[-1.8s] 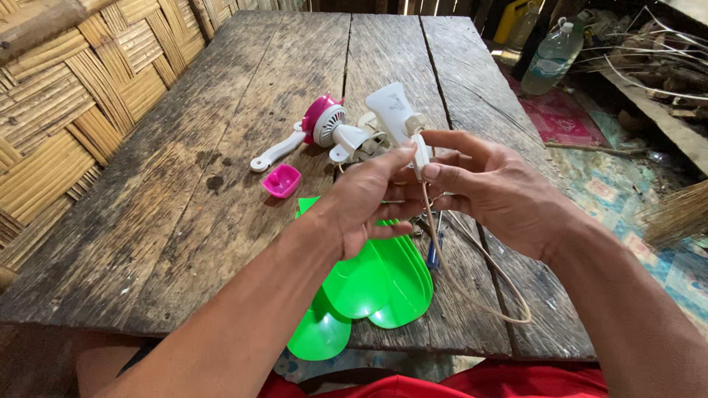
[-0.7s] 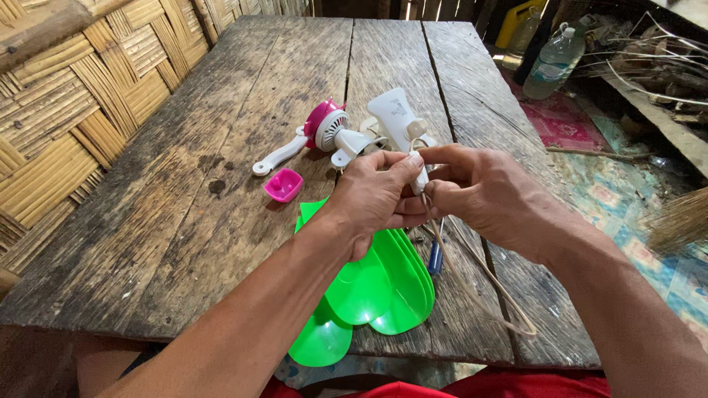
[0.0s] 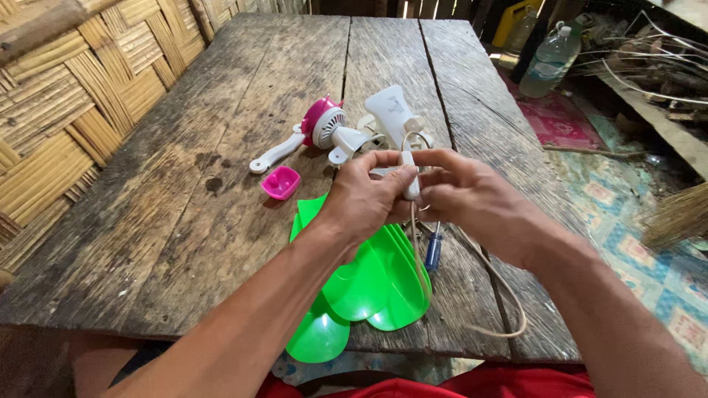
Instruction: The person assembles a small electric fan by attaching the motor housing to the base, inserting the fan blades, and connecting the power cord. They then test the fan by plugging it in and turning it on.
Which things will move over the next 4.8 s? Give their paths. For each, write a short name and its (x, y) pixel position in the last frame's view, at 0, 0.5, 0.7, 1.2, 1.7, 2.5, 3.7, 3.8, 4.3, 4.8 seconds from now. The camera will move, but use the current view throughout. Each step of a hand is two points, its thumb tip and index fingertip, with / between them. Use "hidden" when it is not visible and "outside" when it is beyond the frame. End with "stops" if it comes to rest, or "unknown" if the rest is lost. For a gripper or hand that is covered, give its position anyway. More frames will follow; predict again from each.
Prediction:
beige power cord with plug and white inline switch: (413, 210) (436, 211) (422, 213) (395, 221) (372, 252) (491, 214) (482, 222) (483, 221) (482, 224) (487, 226)
left hand: (412, 166)/(410, 162) (443, 186)/(440, 162) (426, 182)/(421, 164) (385, 173)/(389, 159) (350, 170)/(353, 161) (416, 117)/(416, 122) (374, 128)/(387, 126) (365, 124)/(375, 123) (367, 123)/(373, 112) (374, 114)/(370, 121)
right hand: (424, 192)/(407, 161) (463, 158)/(443, 150) (486, 162)/(471, 153) (447, 208)/(453, 206) (467, 190)/(463, 189) (443, 140)/(448, 129) (420, 148)/(419, 166) (424, 153)/(423, 168) (419, 151)/(419, 170) (430, 150)/(422, 176)

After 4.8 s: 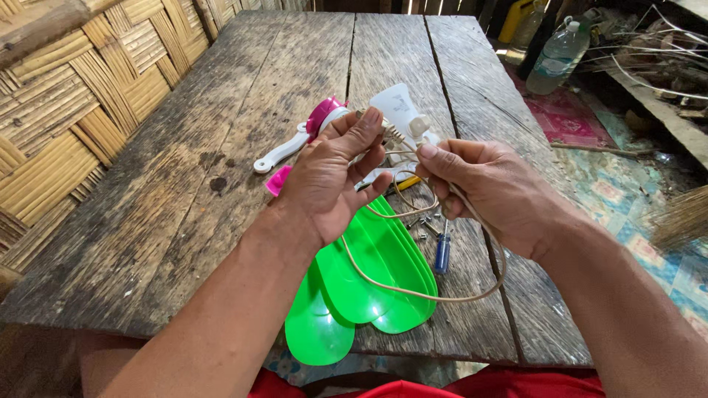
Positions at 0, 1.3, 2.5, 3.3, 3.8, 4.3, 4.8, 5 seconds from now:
beige power cord with plug and white inline switch: (487, 227) (460, 231) (439, 234) (443, 234) (442, 238) (439, 237) (437, 236) (445, 236)
left hand: (371, 115)/(367, 122) (356, 117)/(357, 117) (408, 139)/(401, 117) (407, 145)/(417, 156) (402, 142)/(410, 161) (394, 145)/(410, 149) (377, 133)/(380, 150) (366, 123)/(368, 143)
right hand: (428, 150)/(421, 176) (416, 173)/(410, 198) (416, 183)/(409, 205) (418, 180)/(419, 199) (415, 182)/(420, 206) (413, 181)/(413, 205) (409, 195)/(416, 218) (411, 193)/(422, 223)

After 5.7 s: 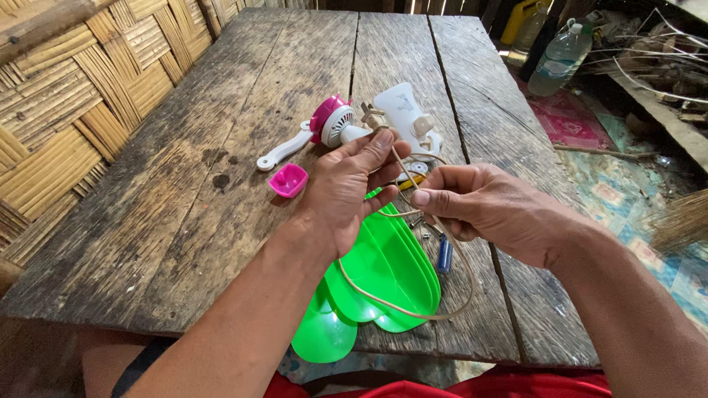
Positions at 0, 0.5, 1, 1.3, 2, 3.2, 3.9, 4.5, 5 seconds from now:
beige power cord with plug and white inline switch: (451, 238) (442, 238) (445, 236) (440, 235) (421, 230) (431, 232) (436, 231) (444, 234) (447, 238)
left hand: (386, 137)/(393, 140) (398, 140)/(402, 158) (390, 137)/(397, 151) (374, 125)/(381, 138) (426, 150)/(433, 150) (422, 129)/(427, 146) (434, 135)/(427, 113) (436, 141)/(432, 124) (437, 149)/(436, 128)
right hand: (417, 194)/(427, 214) (412, 186)/(416, 206) (413, 182)/(418, 207) (414, 195)/(419, 215) (461, 125)/(433, 146) (444, 134)/(432, 135) (452, 133)/(432, 124) (452, 136)/(432, 133) (462, 138)/(441, 140)

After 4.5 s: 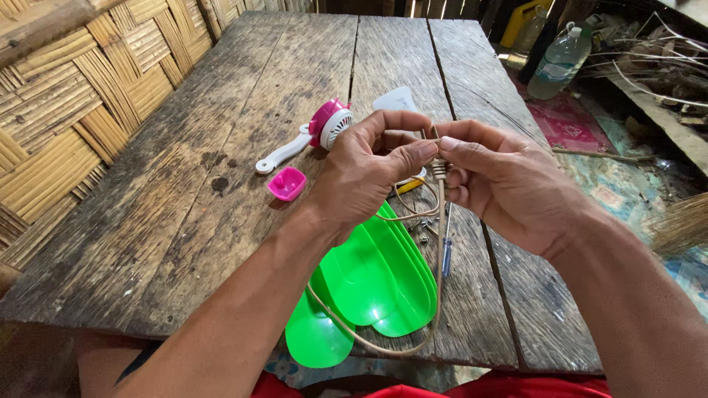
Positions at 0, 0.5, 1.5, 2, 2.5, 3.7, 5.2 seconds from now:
beige power cord with plug and white inline switch: (441, 238) (445, 242) (454, 235) (467, 242) (466, 244) (460, 242) (452, 236)
left hand: (434, 146)/(430, 128) (435, 153)/(433, 133) (423, 128)/(418, 129) (402, 113)/(418, 131) (407, 120)/(422, 129) (414, 126)/(413, 119) (410, 116)/(417, 98)
right hand: (450, 140)/(429, 138) (460, 143)/(439, 145) (447, 138)/(423, 141) (451, 140)/(432, 138) (436, 141)/(422, 152) (433, 132)/(422, 141) (437, 121)/(428, 124)

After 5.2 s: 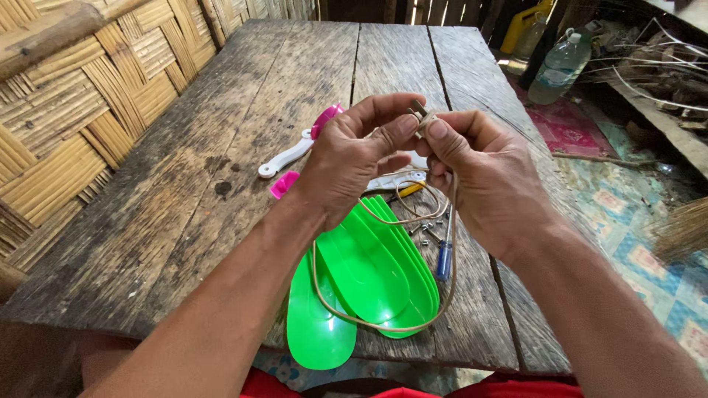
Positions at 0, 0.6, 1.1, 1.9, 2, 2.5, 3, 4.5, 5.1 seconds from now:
beige power cord with plug and white inline switch: (454, 238) (457, 243) (467, 235) (448, 238) (447, 239) (435, 239) (472, 241) (494, 246) (503, 252)
left hand: (411, 121)/(418, 104) (415, 122)/(418, 107) (408, 152)/(414, 156) (479, 192)/(483, 208) (476, 189)/(484, 207) (458, 194)/(468, 211) (350, 187)/(333, 173) (421, 149)/(421, 146) (390, 147)/(398, 160)
right hand: (437, 126)/(429, 128) (442, 125)/(437, 128) (482, 108)/(466, 107) (496, 113)/(470, 117) (493, 98)/(473, 102) (497, 98)/(485, 105) (528, 140)/(511, 147) (458, 133)/(458, 136) (462, 131)/(457, 131)

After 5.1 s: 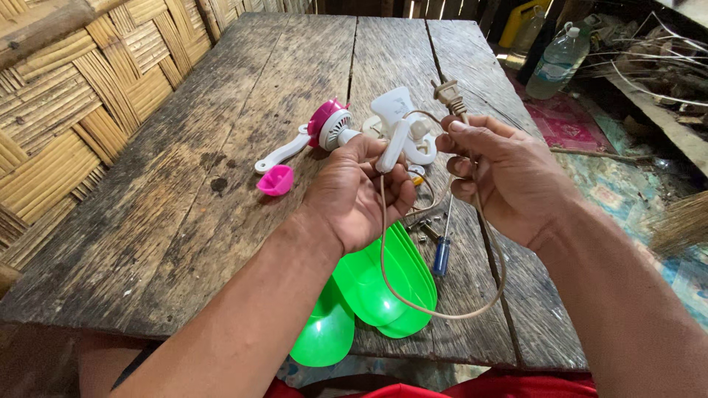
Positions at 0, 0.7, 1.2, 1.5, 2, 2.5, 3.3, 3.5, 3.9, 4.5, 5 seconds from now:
beige power cord with plug and white inline switch: (498, 249) (503, 255) (508, 250) (503, 251) (494, 249) (494, 259) (497, 264) (503, 267) (510, 268) stops
left hand: (384, 142)/(392, 155) (380, 145)/(394, 154) (365, 130)/(379, 135) (362, 139)/(376, 142) (370, 159)/(376, 148) (369, 156)/(374, 157) (394, 184)/(396, 175) (396, 186)/(394, 179) (392, 188)/(397, 182) (396, 187)/(401, 180) (405, 182)/(410, 180)
right hand: (458, 125)/(452, 125) (469, 123)/(459, 125) (511, 114)/(483, 121) (493, 126)/(463, 135) (471, 140)/(452, 144) (487, 166)/(473, 167) (474, 200)/(475, 191) (471, 202)/(474, 196) (473, 205)/(473, 201) (476, 190)/(478, 184) (445, 165)/(430, 185)

